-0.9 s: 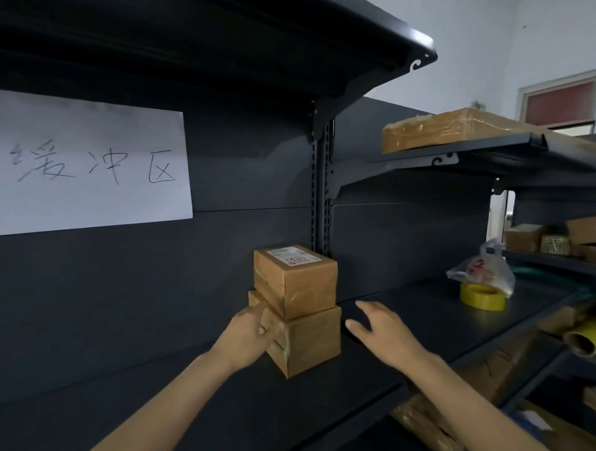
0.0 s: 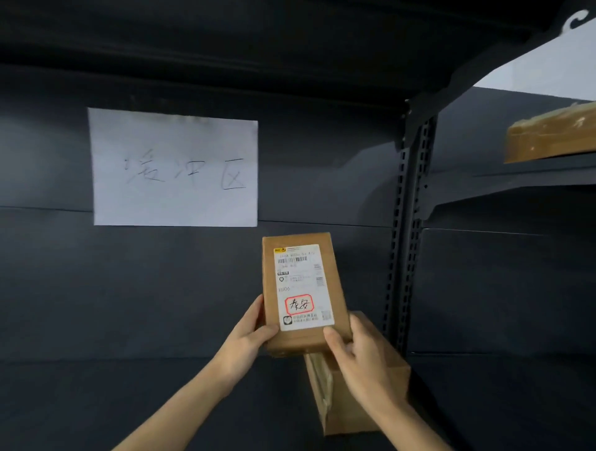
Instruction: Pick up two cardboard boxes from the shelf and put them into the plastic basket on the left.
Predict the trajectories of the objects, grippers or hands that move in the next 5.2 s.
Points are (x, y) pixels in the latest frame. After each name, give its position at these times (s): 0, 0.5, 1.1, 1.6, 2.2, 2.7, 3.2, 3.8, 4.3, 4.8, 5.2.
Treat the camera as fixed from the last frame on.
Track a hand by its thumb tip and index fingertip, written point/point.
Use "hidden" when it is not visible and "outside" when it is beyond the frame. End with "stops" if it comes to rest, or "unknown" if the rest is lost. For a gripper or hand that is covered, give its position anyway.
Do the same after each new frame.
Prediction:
smaller cardboard box with white label: (304, 294) (214, 348) (205, 352) (205, 352) (205, 352) (205, 352) (205, 352) (211, 344) (197, 362) (5, 445) hidden
larger cardboard box with white label: (354, 383) (354, 383) (354, 383) (354, 383) (352, 340) (326, 350) (289, 346) (291, 336) (285, 339) (183, 357) outside
left hand: (285, 317)/(279, 289) (190, 391)/(188, 334) (179, 419)/(150, 361) (276, 385)/(261, 372) (338, 383)/(332, 351) (295, 408)/(290, 351) (174, 418)/(158, 417) (190, 408)/(185, 352) (179, 429)/(181, 385) outside unknown
right hand: (323, 325)/(327, 313) (231, 392)/(246, 354) (238, 403)/(254, 351) (336, 347)/(352, 320) (379, 374)/(377, 352) (342, 413)/(352, 367) (303, 400)/(316, 360) (304, 389)/(311, 357) (310, 376)/(310, 350) (211, 400)/(214, 366) outside

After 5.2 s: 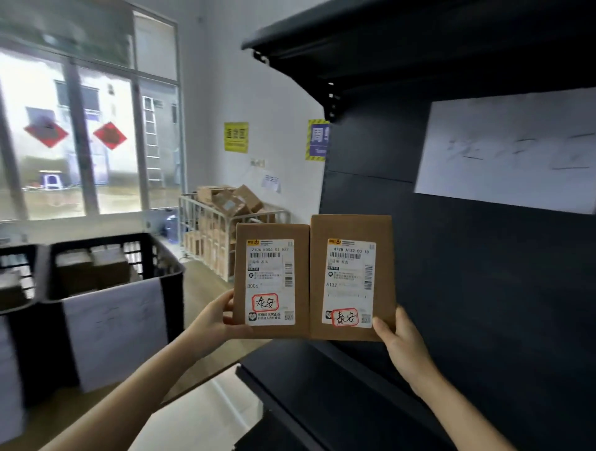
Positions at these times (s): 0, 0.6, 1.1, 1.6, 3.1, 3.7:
smaller cardboard box with white label: (271, 281) outside outside outside outside outside
larger cardboard box with white label: (352, 278) (117, 257) outside outside outside outside
left hand: (260, 333)/(256, 296) outside outside outside outside outside
right hand: (371, 318)/(369, 300) (132, 291)/(133, 274) (5, 271)/(10, 258) outside outside outside

